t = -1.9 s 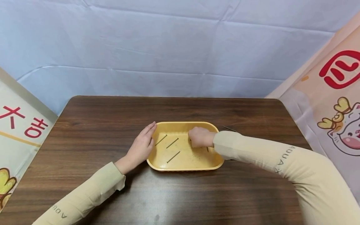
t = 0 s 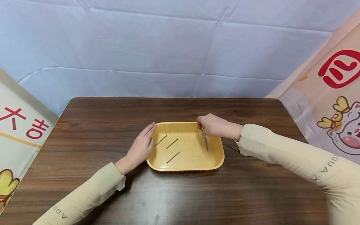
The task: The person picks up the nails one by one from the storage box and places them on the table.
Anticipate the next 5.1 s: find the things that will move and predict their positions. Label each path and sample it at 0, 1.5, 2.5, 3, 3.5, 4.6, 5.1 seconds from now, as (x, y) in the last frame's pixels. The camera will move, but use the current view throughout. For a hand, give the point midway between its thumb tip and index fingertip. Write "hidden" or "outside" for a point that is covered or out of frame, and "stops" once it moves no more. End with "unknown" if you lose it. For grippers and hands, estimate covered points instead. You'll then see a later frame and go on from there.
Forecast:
dark metal nail: (200, 129) (221, 131) (232, 133) (239, 133) (243, 133) (247, 136) (247, 137)
right hand: (206, 131) (226, 131) (238, 135) (243, 134) (247, 134) (251, 137) (251, 138)

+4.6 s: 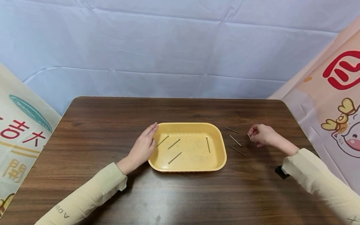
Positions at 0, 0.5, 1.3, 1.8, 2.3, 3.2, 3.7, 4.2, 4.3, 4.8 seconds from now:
dark metal nail: (250, 137) (250, 138) (250, 141) (254, 146) stops
right hand: (254, 138) (254, 139) (253, 140) (254, 138) (249, 136) (242, 134) (239, 132) (236, 132) (235, 132) (232, 131)

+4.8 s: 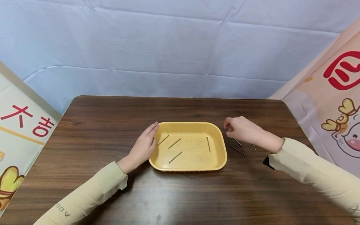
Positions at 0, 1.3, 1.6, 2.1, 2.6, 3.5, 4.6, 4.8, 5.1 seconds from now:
right hand: (230, 130) (220, 131) (218, 131) (215, 133) (211, 136) (210, 138) (209, 141) (209, 138) (206, 135)

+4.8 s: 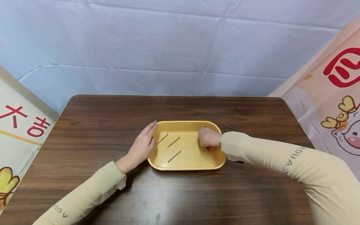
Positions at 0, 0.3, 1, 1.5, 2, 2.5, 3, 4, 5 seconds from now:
dark metal nail: (208, 148) (208, 149) hidden hidden hidden (204, 135) (208, 136) (216, 134) (230, 134)
right hand: (208, 137) (205, 134) (204, 133) (206, 137) (208, 137) (207, 135) (211, 137) (221, 136) (234, 136)

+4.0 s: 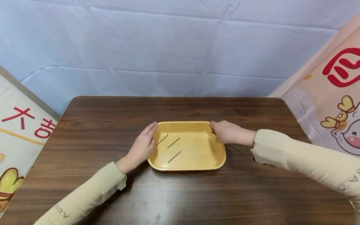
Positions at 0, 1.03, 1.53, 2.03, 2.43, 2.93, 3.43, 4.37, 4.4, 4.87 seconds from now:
dark metal nail: (214, 134) (228, 134) (231, 135) (234, 138) (235, 141) (234, 145) (235, 149) (235, 155) (235, 155) (239, 159)
right hand: (220, 137) (233, 136) (236, 137) (239, 140) (241, 144) (242, 147) (242, 150) (243, 156) stops

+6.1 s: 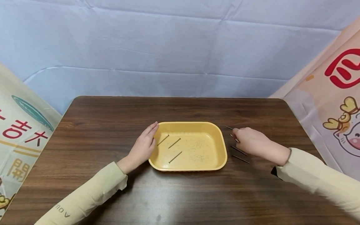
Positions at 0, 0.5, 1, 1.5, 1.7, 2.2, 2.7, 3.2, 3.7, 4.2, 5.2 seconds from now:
right hand: (240, 141) (236, 135) (230, 130) (225, 131) (224, 131) stops

